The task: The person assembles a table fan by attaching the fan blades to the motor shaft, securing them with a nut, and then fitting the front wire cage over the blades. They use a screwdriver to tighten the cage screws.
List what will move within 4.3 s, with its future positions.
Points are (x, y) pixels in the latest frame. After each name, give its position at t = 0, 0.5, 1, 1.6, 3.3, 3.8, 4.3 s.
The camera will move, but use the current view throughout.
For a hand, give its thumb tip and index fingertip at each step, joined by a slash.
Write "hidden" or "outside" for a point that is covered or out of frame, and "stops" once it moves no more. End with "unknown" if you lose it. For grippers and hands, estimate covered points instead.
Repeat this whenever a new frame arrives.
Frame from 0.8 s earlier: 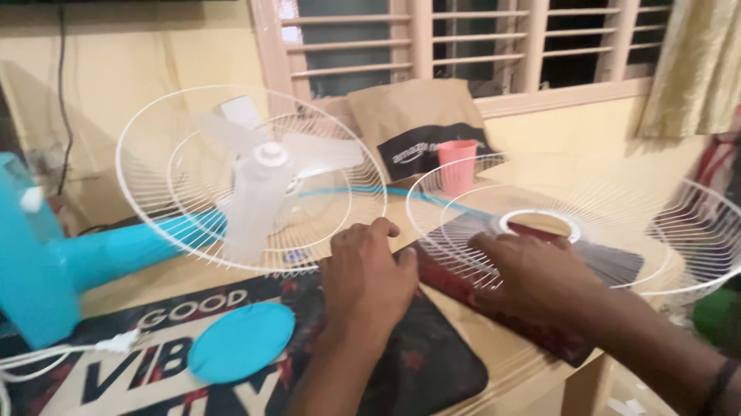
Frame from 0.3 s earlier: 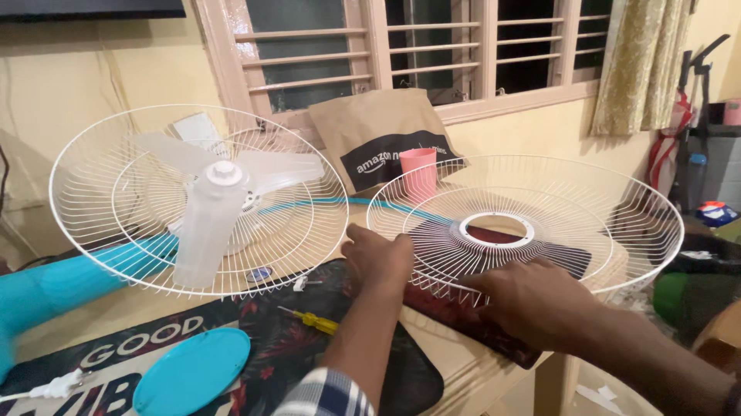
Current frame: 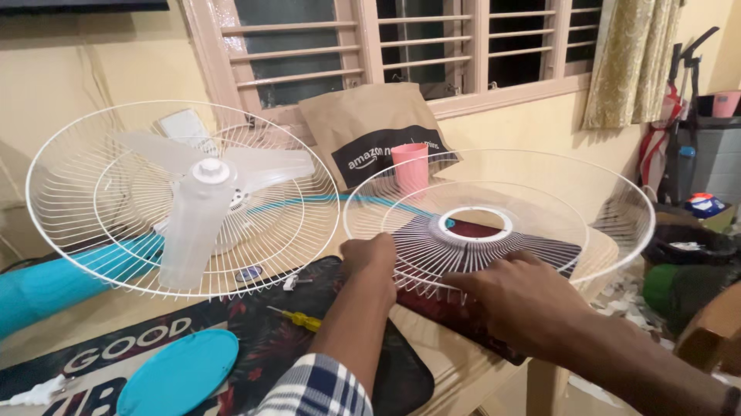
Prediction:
white wire front fan cage: (483, 224) (418, 202) (258, 264) (192, 282) (204, 258) (197, 264) (196, 271)
left hand: (383, 245)/(367, 251) (277, 233)/(266, 224) outside/(22, 311) outside unknown
right hand: (486, 307)/(438, 279) (397, 322)/(369, 289) (246, 402)/(259, 348) (391, 258)/(374, 265) (394, 254)/(380, 254) (388, 258)/(374, 255) (389, 266)/(375, 259)

